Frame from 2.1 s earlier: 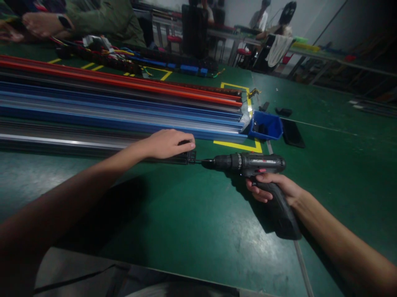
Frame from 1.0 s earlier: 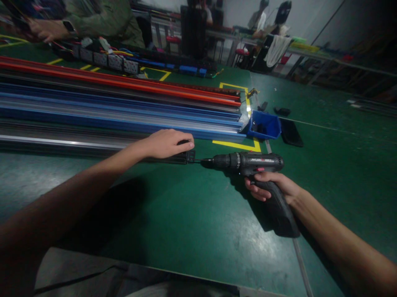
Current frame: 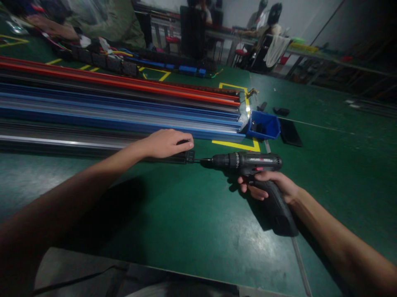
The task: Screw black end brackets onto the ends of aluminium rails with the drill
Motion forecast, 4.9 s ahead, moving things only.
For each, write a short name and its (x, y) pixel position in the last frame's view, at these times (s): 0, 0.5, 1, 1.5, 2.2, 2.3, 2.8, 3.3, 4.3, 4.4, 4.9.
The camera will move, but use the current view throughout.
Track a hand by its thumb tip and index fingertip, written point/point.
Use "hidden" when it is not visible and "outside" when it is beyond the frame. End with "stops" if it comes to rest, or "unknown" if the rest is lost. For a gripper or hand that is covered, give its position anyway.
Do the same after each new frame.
right hand: (256, 178)/(241, 181) (255, 178)/(248, 185) (254, 178)/(248, 185) (254, 178)/(247, 184) (254, 178)/(249, 185) (253, 178)/(248, 184) (254, 178)/(245, 183) (255, 176)/(245, 182) stops

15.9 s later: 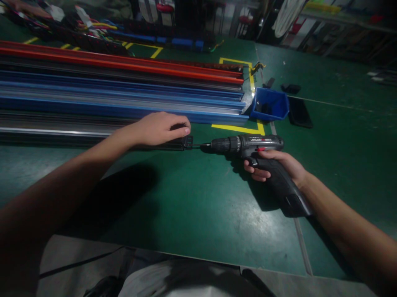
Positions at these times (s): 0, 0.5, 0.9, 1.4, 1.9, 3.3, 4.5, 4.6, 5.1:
right hand: (258, 154)/(248, 162) (258, 154)/(248, 162) (257, 154)/(248, 161) (258, 153)/(248, 161) (259, 156)/(247, 162) (264, 158)/(241, 165) (258, 166)/(252, 171) stops

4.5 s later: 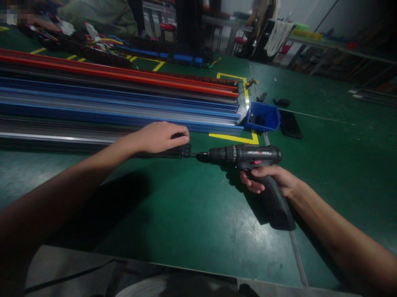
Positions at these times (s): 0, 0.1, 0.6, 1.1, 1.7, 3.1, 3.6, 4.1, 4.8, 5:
right hand: (253, 174)/(247, 179) (253, 174)/(247, 179) (252, 174)/(248, 179) (252, 174)/(249, 179) (252, 173)/(246, 178) (253, 168)/(242, 173) (253, 164)/(242, 171) stops

